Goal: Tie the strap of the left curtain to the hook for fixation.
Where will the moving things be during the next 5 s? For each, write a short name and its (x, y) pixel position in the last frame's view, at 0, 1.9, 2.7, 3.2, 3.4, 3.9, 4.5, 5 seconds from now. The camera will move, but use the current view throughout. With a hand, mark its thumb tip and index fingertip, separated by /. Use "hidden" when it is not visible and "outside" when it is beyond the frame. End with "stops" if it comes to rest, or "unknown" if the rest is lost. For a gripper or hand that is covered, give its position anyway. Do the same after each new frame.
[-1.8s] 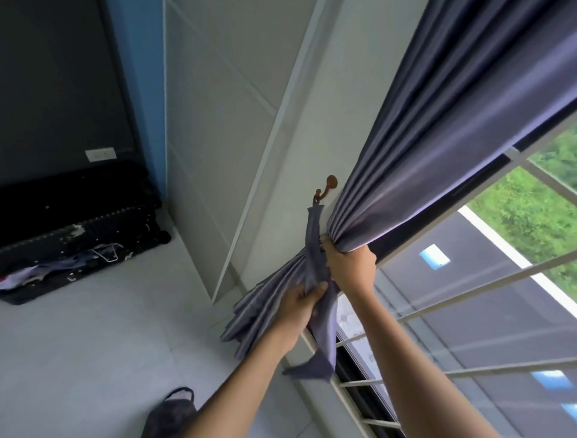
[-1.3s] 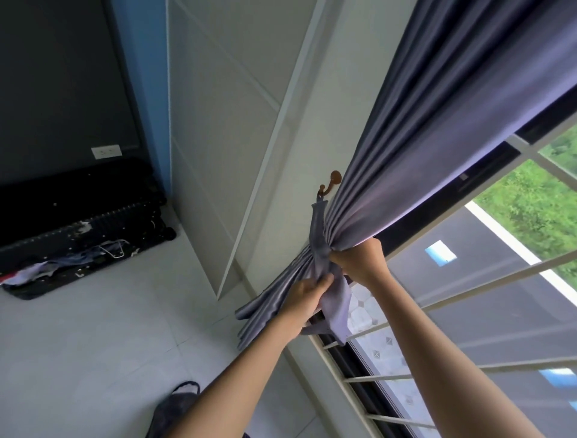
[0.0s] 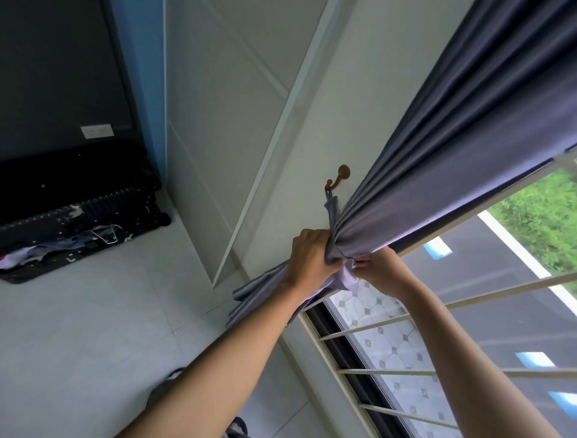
purple pleated curtain: (424, 172) (419, 156) (435, 176) (443, 169) (440, 171) (427, 170) (437, 171) (403, 164)
purple fabric tieback strap: (341, 269) (312, 247) (326, 219) (325, 214) (328, 216) (324, 216) (313, 239) (300, 249)
left hand: (343, 258)/(329, 248) (308, 247)/(300, 246) (318, 225)/(329, 208) (324, 227)/(325, 238) (330, 233)/(327, 241) (326, 224)/(318, 235) (319, 231)/(312, 233) (307, 217)/(308, 214)
right hand: (359, 271)/(361, 271) (324, 243)/(332, 237) (319, 252)/(318, 232) (320, 244)/(332, 234) (326, 242)/(333, 244) (318, 245)/(324, 243) (312, 246)/(317, 246) (288, 258)/(298, 250)

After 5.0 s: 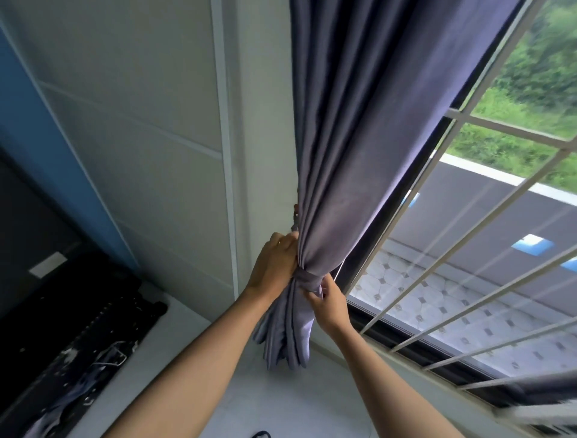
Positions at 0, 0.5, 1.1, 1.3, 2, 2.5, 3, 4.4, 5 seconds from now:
purple pleated curtain: (350, 163) (353, 165) (362, 159) (369, 159) (378, 157) (373, 158) (377, 160) (380, 164) (361, 165)
purple fabric tieback strap: (307, 278) (312, 278) (315, 277) (316, 275) (312, 272) (304, 271) (289, 273) (314, 276) (315, 278)
left hand: (299, 251)/(297, 244) (304, 250)/(293, 252) (303, 256)/(296, 260) (305, 258)/(304, 260) (301, 232)/(283, 235) (279, 260)/(267, 271) (264, 275)/(275, 282) (304, 270)/(302, 271) (298, 260)/(298, 271)
right hand: (302, 291)/(305, 280) (314, 286)/(313, 281) (320, 287)/(318, 282) (321, 284)/(319, 277) (322, 288)/(323, 277) (316, 290)/(317, 280) (314, 291)/(318, 279) (316, 285)/(320, 292) (338, 293)/(337, 292)

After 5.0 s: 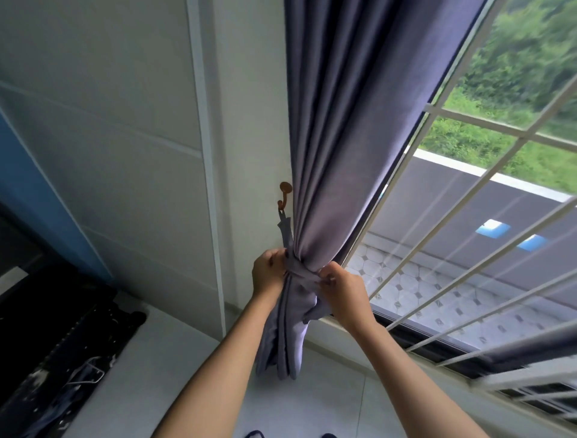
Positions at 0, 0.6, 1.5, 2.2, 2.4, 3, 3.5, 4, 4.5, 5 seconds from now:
purple pleated curtain: (341, 158) (352, 157) (355, 160) (362, 155) (365, 156) (358, 158) (334, 164) (344, 161) (358, 165) (356, 164)
purple fabric tieback strap: (302, 271) (305, 273) (307, 263) (307, 257) (308, 259) (310, 261) (313, 270) (324, 263) (315, 263) (316, 265)
left hand: (284, 255)/(285, 266) (313, 276)/(298, 257) (310, 275)/(309, 257) (296, 234)/(301, 232) (298, 237)/(302, 244) (301, 243)/(296, 244) (299, 243)/(288, 248) (289, 253)/(280, 246) (276, 219)/(272, 211) (285, 196)/(277, 184)
right hand: (325, 284)/(324, 283) (324, 285)/(321, 277) (306, 279)/(321, 257) (304, 268)/(307, 261) (305, 269)/(311, 263) (299, 269)/(317, 251) (303, 270)/(310, 270) (327, 279)/(323, 261) (325, 286)/(322, 271) (325, 287)/(321, 273)

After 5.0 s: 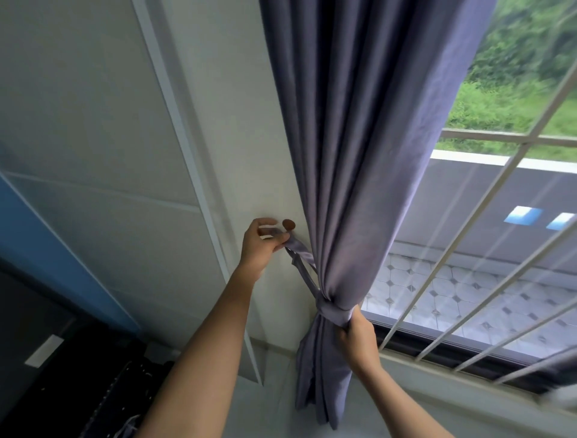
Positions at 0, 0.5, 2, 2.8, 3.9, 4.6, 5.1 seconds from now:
purple pleated curtain: (353, 190) (356, 192) (347, 199) (346, 205) (347, 183) (390, 146) (356, 143)
purple fabric tieback strap: (328, 307) (325, 309) (263, 337) stops
left hand: (287, 235)/(277, 224) (276, 233)/(278, 231) (303, 308)/(303, 309) (339, 332)/(337, 339) (330, 316)/(329, 316) (362, 276)/(348, 284) (319, 274)/(321, 259)
right hand: (345, 324)/(339, 309) (344, 324)/(339, 307) (331, 329)/(336, 315) (348, 333)/(350, 325) (367, 307)/(368, 304) (383, 283)/(380, 281) (340, 286)/(347, 287)

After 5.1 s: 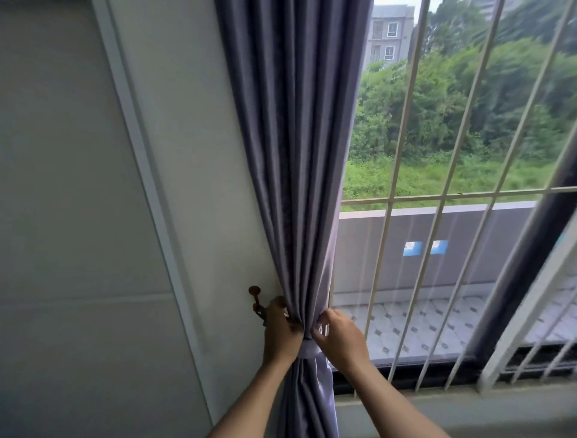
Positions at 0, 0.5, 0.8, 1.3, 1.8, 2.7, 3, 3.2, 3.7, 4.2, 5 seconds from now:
purple pleated curtain: (298, 217) (314, 218) (314, 218) (312, 222) (309, 224) (314, 224) (309, 226) (308, 225) (307, 236) (303, 249) (244, 392)
left hand: (295, 323)/(294, 309) (301, 323)/(302, 324) (304, 331)/(302, 335) (299, 329)/(299, 325) (297, 329)/(294, 332) (298, 335)/(297, 335) (301, 339)/(292, 339) (295, 348)/(289, 349) (304, 371)/(294, 369) (302, 367)/(296, 369) (404, 336)/(400, 336)
right hand: (314, 326)/(319, 326) (335, 331)/(331, 330) (325, 335)/(325, 339) (320, 332)/(319, 330) (318, 328)/(324, 331) (325, 335)/(327, 340) (321, 341)/(327, 346) (323, 348)/(329, 355) (316, 364)/(320, 374) (320, 362)/(322, 369) (435, 348)/(442, 343)

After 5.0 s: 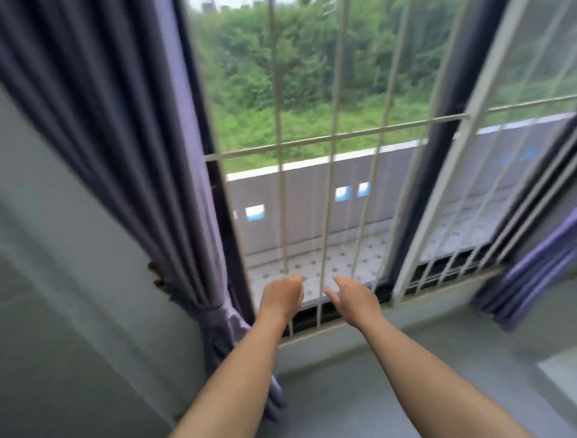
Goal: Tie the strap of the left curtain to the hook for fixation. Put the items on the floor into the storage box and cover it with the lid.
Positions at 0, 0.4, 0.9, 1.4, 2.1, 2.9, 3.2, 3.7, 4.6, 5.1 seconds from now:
white rectangular box lid: hidden outside outside outside outside outside outside (569, 404) outside outside
left hand: (299, 283)/(298, 282) (479, 251)/(474, 251) outside outside outside (558, 371)/(539, 365) (560, 376)/(543, 367) (530, 408)/(518, 402) outside outside
right hand: (327, 287)/(335, 280) (505, 263)/(511, 259) outside outside outside outside outside outside/(554, 366) (548, 427)/(535, 416) outside

